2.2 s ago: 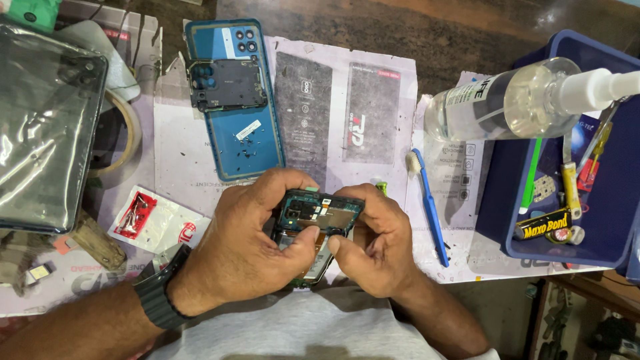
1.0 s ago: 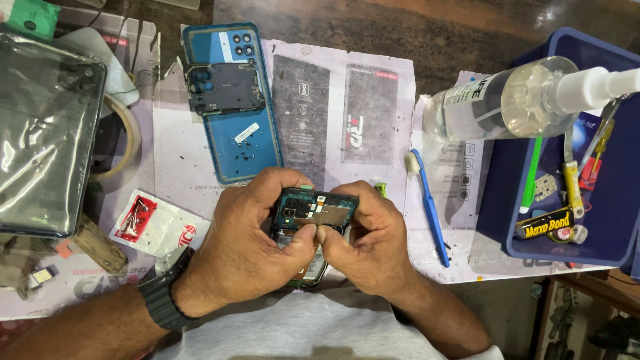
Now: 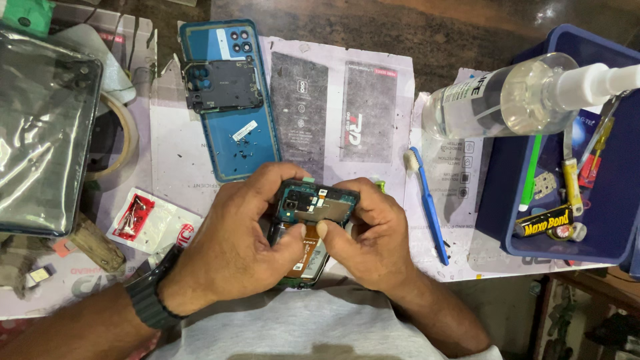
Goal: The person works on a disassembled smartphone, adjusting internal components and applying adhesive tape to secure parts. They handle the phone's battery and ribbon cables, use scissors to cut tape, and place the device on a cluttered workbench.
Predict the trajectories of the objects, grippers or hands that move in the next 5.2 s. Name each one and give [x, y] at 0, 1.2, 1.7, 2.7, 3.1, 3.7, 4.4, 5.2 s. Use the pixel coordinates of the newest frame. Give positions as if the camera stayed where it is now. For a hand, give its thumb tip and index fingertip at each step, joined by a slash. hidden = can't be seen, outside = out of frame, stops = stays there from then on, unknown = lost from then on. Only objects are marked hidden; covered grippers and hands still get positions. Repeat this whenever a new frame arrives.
left hand: [297, 229]/[303, 181] [296, 231]/[306, 189] [302, 230]/[305, 184] [308, 229]/[305, 188] [310, 230]/[304, 183] [309, 228]/[302, 186] [292, 228]/[303, 180] [305, 228]/[309, 177]
right hand: [323, 228]/[327, 199] [327, 232]/[329, 203] [328, 247]/[328, 200] [324, 238]/[324, 206] [319, 235]/[324, 204] [319, 234]/[323, 206] [328, 239]/[321, 202] [321, 230]/[321, 203]

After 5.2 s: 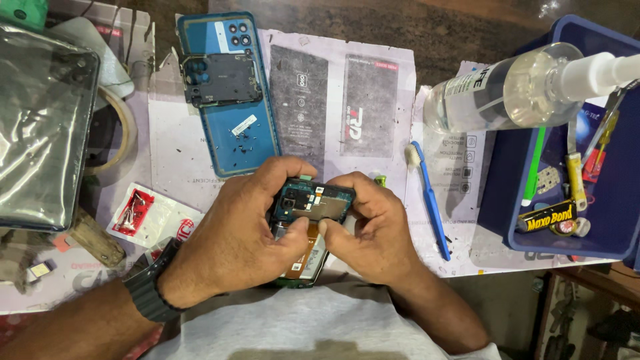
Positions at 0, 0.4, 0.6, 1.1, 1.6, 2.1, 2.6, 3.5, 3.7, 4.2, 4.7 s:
left hand: [306, 222]/[309, 171] [299, 223]/[308, 164] [291, 221]/[310, 160] [310, 222]/[305, 165] [305, 218]/[299, 167] [293, 223]/[302, 159] [298, 222]/[308, 158] [303, 217]/[303, 167] [300, 216]/[304, 166] [298, 218]/[305, 167] [301, 217]/[309, 164]
right hand: [322, 225]/[322, 198] [322, 224]/[324, 197] [317, 223]/[326, 197] [315, 224]/[323, 195] [314, 222]/[323, 194] [320, 220]/[322, 192] [314, 220]/[322, 193] [309, 220]/[318, 190] [318, 224]/[319, 193] [315, 219]/[323, 190] [313, 219]/[319, 191]

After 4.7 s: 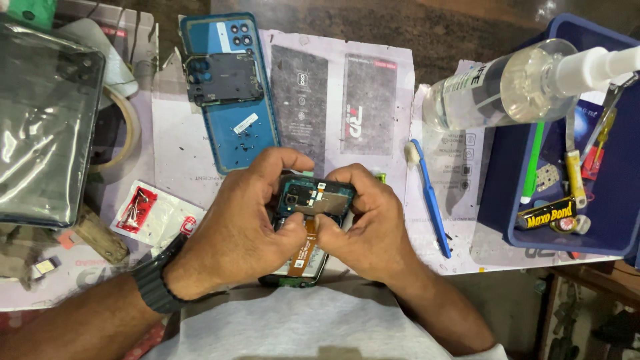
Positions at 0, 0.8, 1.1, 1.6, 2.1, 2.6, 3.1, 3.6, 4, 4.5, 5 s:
disassembled smartphone with exposed battery: [308, 229] [307, 229] [307, 230] [302, 241] [313, 218] [314, 227] [312, 226] [313, 227] [309, 228] [312, 223] [314, 219]
left hand: [303, 216]/[310, 164] [292, 213]/[310, 174] [294, 225]/[310, 168] [293, 234]/[312, 185] [295, 232]/[310, 177] [292, 240]/[318, 181] [292, 241]/[315, 183] [289, 242]/[314, 182] [284, 242]/[315, 180] [285, 230]/[314, 185] [285, 225]/[307, 188]
right hand: [315, 219]/[321, 191] [320, 213]/[327, 188] [330, 201]/[328, 177] [334, 238]/[320, 201] [325, 252]/[320, 214] [305, 257]/[314, 203] [307, 248]/[308, 204] [331, 250]/[318, 216] [329, 274]/[324, 216] [322, 270]/[326, 206] [322, 256]/[326, 203]

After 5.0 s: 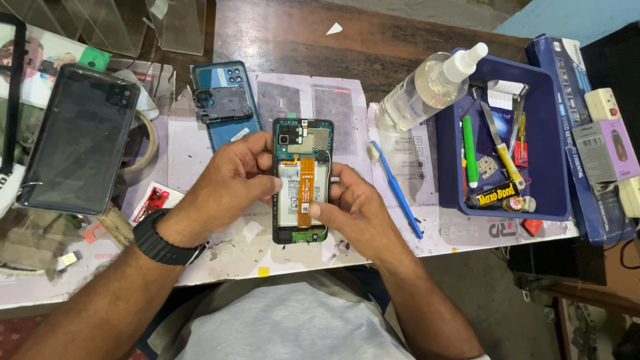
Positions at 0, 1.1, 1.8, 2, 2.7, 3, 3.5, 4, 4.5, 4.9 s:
disassembled smartphone with exposed battery: [302, 180] [302, 181] [302, 184] [300, 185] [288, 201] [295, 194] [298, 199] [292, 203] stops
left hand: [280, 186]/[294, 155] [281, 186]/[295, 156] [283, 188]/[298, 157] [280, 190]/[297, 157] [274, 197]/[290, 176] [284, 181]/[280, 172] [287, 190]/[274, 170] [257, 197]/[253, 190] [80, 147]/[73, 130] [35, 122]/outside
right hand: [312, 208]/[310, 172] [307, 179]/[301, 169] [312, 177]/[302, 168] [335, 164]/[325, 156] [361, 179]/[368, 158] [354, 191]/[359, 169] [335, 199]/[337, 176] [308, 202]/[311, 180] [293, 215]/[302, 209] [302, 220]/[313, 218]

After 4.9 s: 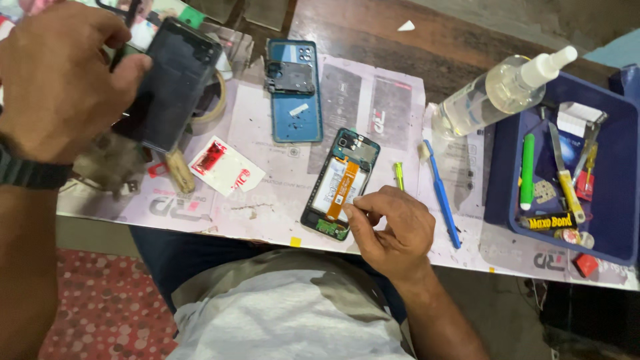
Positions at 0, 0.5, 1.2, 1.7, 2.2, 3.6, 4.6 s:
black phone in clear plastic wrap: [168, 85] [168, 85] [168, 85] [120, 41] [83, 42] [59, 133] [59, 133]
white and red LCD packet: hidden hidden hidden hidden hidden [189, 86] [245, 217]
white and green printed packet: [160, 12] [160, 12] [160, 12] [173, 24] [180, 35] [239, 67] hidden
left hand: [135, 65]/[113, 46] [191, 98]/[147, 54] [170, 87]/[117, 45] [152, 84]/[101, 51] [104, 73]/[65, 51] [65, 107]/[57, 112] [199, 234]/[200, 230]
right hand: [348, 203]/[361, 203] [330, 228]/[346, 228] [312, 213]/[322, 199] [223, 33]/[236, 37] [193, 5]/[203, 5] [218, 76]/[198, 68] [286, 238]/[282, 206]

